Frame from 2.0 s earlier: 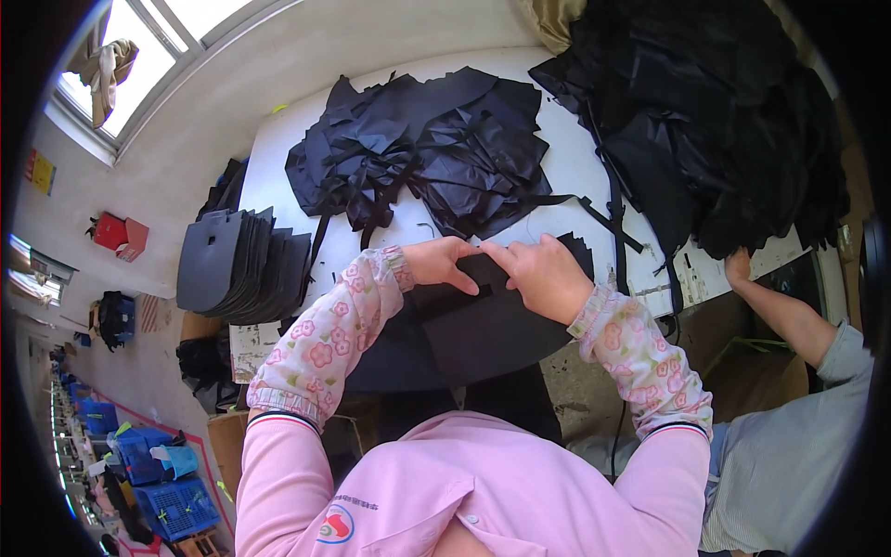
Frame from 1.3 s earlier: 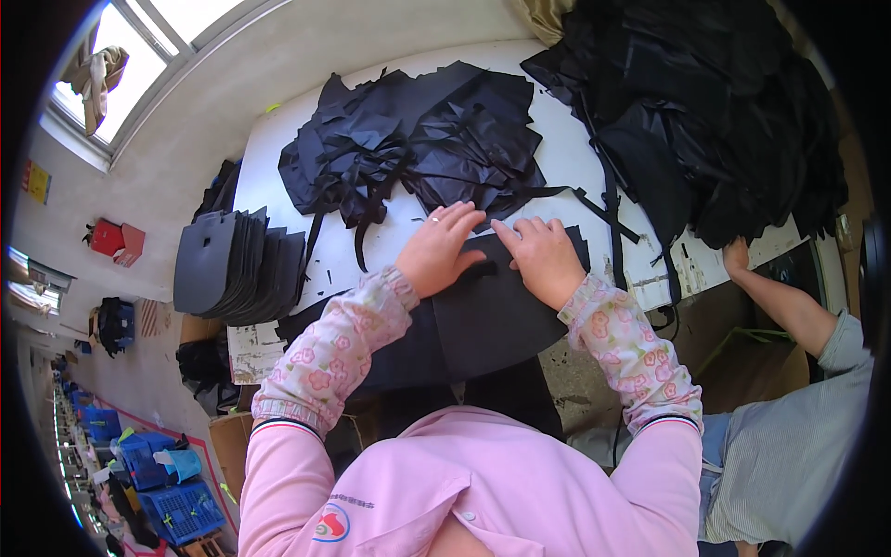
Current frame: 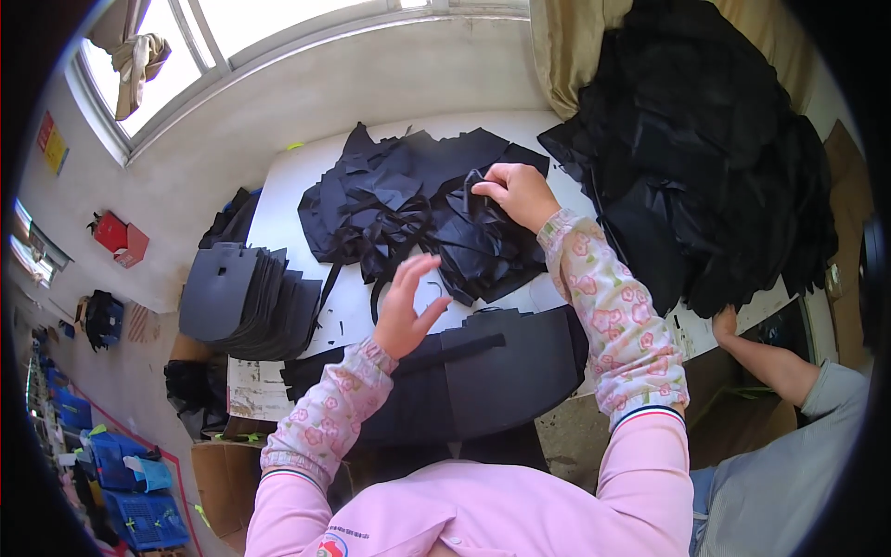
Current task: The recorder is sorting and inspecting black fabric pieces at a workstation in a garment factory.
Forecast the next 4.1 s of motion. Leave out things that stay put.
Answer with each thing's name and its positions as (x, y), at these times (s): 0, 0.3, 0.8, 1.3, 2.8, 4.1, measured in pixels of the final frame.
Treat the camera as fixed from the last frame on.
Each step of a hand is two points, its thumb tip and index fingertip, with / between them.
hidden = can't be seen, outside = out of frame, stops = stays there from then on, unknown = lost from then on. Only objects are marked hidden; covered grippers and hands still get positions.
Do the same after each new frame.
black fabric piece with strap: (480, 234) (443, 269) (402, 262) (444, 361) (440, 382) (422, 411)
left hand: (450, 301)/(438, 263) (437, 211)/(412, 179) (376, 213)/(349, 184) (270, 303)/(272, 287) (336, 364)/(329, 363) (387, 344)/(385, 358)
right hand: (477, 189)/(491, 189) (421, 195)/(433, 177) (452, 241)/(447, 213) (532, 329)/(534, 320) (505, 419)/(488, 355) (400, 351)/(383, 306)

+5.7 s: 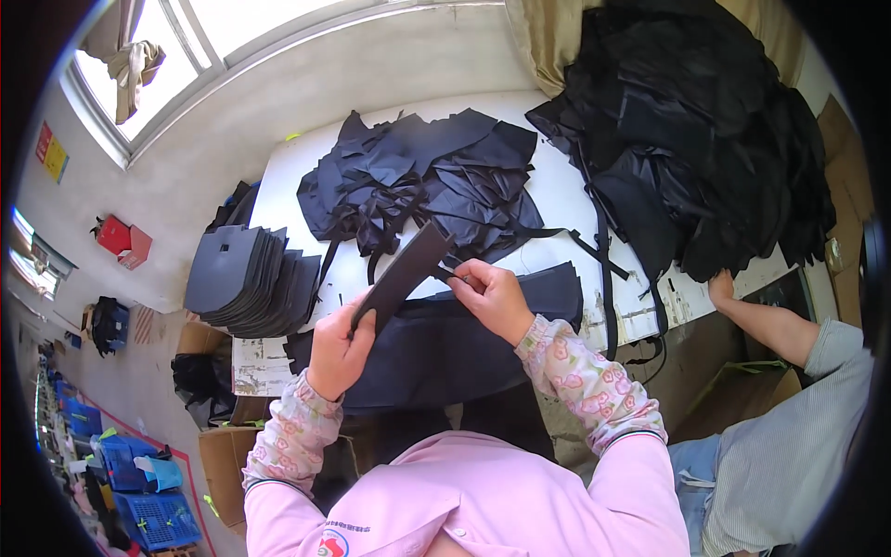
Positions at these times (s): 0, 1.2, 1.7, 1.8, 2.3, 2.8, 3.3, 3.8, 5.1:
dark gray slotted panel: (401, 276) (435, 324) (492, 335) (500, 337) (495, 335) (498, 334) (484, 338) (502, 337) (502, 337)
left hand: (371, 316)/(376, 290) (425, 296)/(418, 290) (259, 308)/(259, 314) (238, 317)/(237, 324) (457, 302)/(460, 273) (477, 317)/(499, 290) (479, 316)/(507, 276) (495, 379)/(501, 319) (497, 365)/(503, 320)
right hand: (454, 285)/(460, 283) (478, 315)/(458, 276) (518, 290)/(512, 278) (528, 290)/(522, 280) (515, 305)/(515, 279) (515, 307)/(513, 282) (513, 304)/(514, 286) (522, 274)/(517, 236) (470, 213)/(473, 199)

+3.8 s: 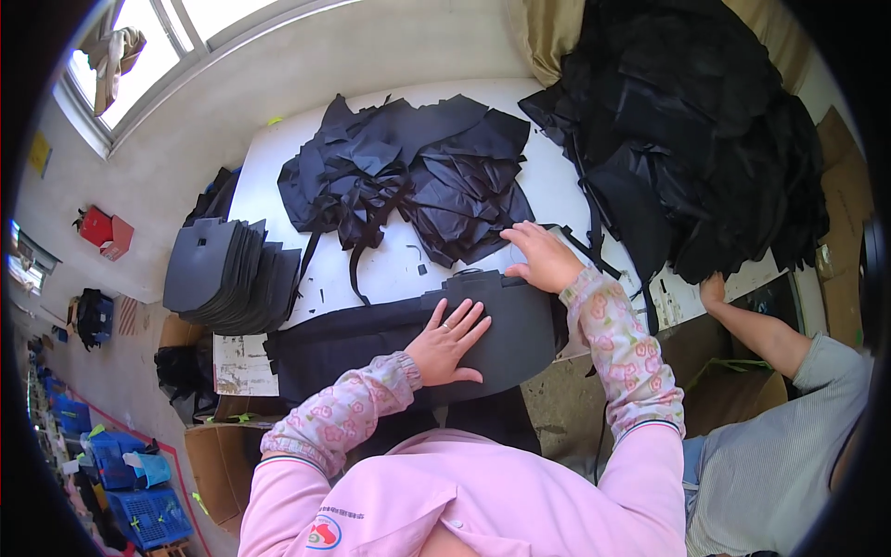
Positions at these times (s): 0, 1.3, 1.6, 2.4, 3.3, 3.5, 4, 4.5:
black fabric piece with strap: (466, 195) (457, 210) (439, 223) (411, 224) (333, 242) (334, 291) (405, 429) (417, 355)
left hand: (483, 380)/(489, 319) (485, 366)/(491, 320) (436, 246)/(389, 197) (415, 236)/(396, 170) (249, 191)/(244, 172) (221, 255)/(227, 227) (270, 409)/(267, 401) (316, 340)/(303, 339)
right hand: (511, 272)/(508, 233) (458, 206)/(461, 192) (399, 189)/(403, 176) (414, 174)/(400, 152) (483, 272)/(479, 260) (521, 349)/(516, 336) (546, 384)/(543, 370) (527, 292)/(524, 277)

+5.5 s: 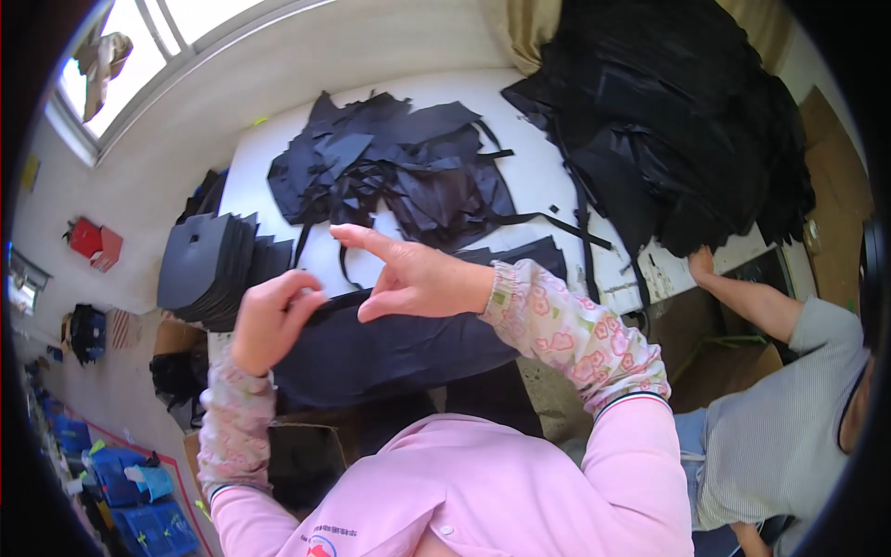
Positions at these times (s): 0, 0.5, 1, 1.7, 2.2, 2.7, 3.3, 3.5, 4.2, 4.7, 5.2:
dark gray slotted panel: (192, 260) (192, 260) (188, 263) (318, 260) (376, 283) (401, 324) (476, 314) (484, 311) (475, 310) (469, 314) (478, 306)
left hand: (321, 295)/(315, 292) (232, 285)/(206, 255) (216, 281)/(209, 263) (298, 313)/(303, 279) (339, 360)/(368, 329) (379, 295)/(371, 288) (214, 321)/(213, 322) (229, 330)/(221, 329) (457, 294)/(481, 257) (459, 294)/(483, 256) (469, 269)/(470, 217)
right hand: (370, 315)/(340, 237) (395, 284)/(390, 283) (384, 298)/(382, 298) (394, 256)/(399, 250) (401, 264)/(399, 253) (398, 286)/(393, 298) (483, 279)/(469, 256) (494, 274)/(479, 249) (492, 280)/(470, 239) (496, 275)/(472, 240) (501, 264)/(483, 237)

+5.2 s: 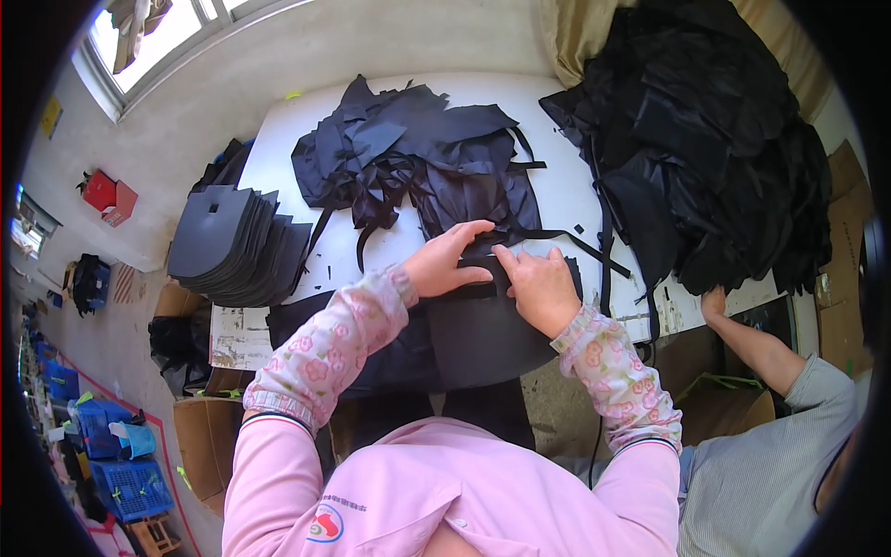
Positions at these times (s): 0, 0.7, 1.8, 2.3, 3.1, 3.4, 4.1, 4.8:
dark gray slotted panel: (490, 320) (495, 346) stops
black fabric piece with strap: (471, 202) (467, 209) (425, 192) (383, 170) (413, 143) (396, 189) (470, 302) (506, 357)
left hand: (485, 280)/(493, 227) (486, 371)/(498, 319) (436, 222)/(399, 172) (349, 138)/(347, 128) (418, 193)/(404, 143) (399, 166)/(393, 136) (257, 345)/(257, 346) (359, 381)/(375, 349)
right hand: (517, 278)/(503, 249) (485, 203)/(493, 185) (420, 148)/(396, 129) (438, 150)/(360, 102) (452, 83)/(449, 69) (393, 96)/(403, 55) (657, 249)/(656, 244) (614, 266)/(604, 226)

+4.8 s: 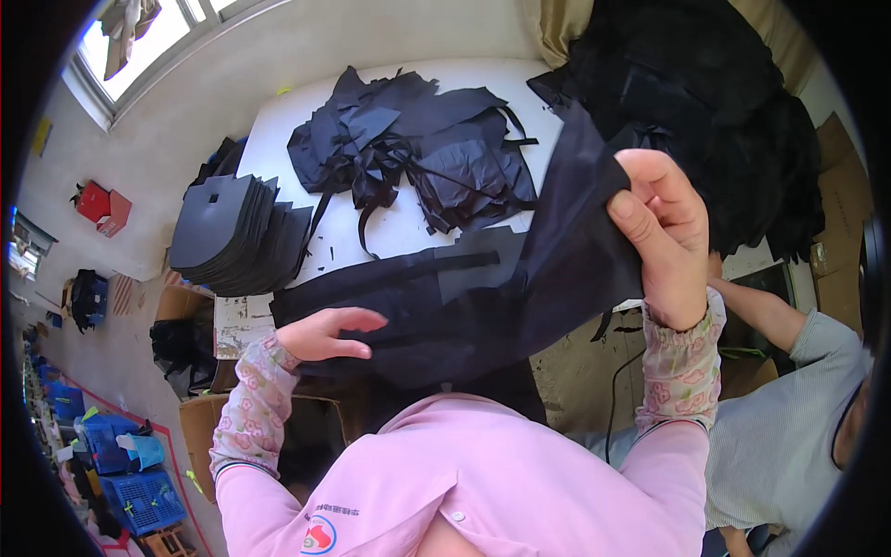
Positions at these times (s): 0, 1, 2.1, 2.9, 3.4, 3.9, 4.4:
black fabric piece with strap: (522, 299) (441, 173) (421, 343) (420, 312) (422, 306) (421, 314) (423, 306)
left hand: (371, 355)/(384, 324) (417, 214)/(394, 209) (284, 364)/(284, 358) (321, 281)/(316, 276) (323, 284)/(320, 279) (314, 290)/(312, 284) (326, 277)/(322, 272)
right hand: (616, 203)/(603, 167) (526, 41)/(497, 17) (567, 274)/(565, 272) (523, 267)/(509, 249) (533, 246)/(528, 237) (531, 273)/(519, 253) (502, 283)/(496, 244)

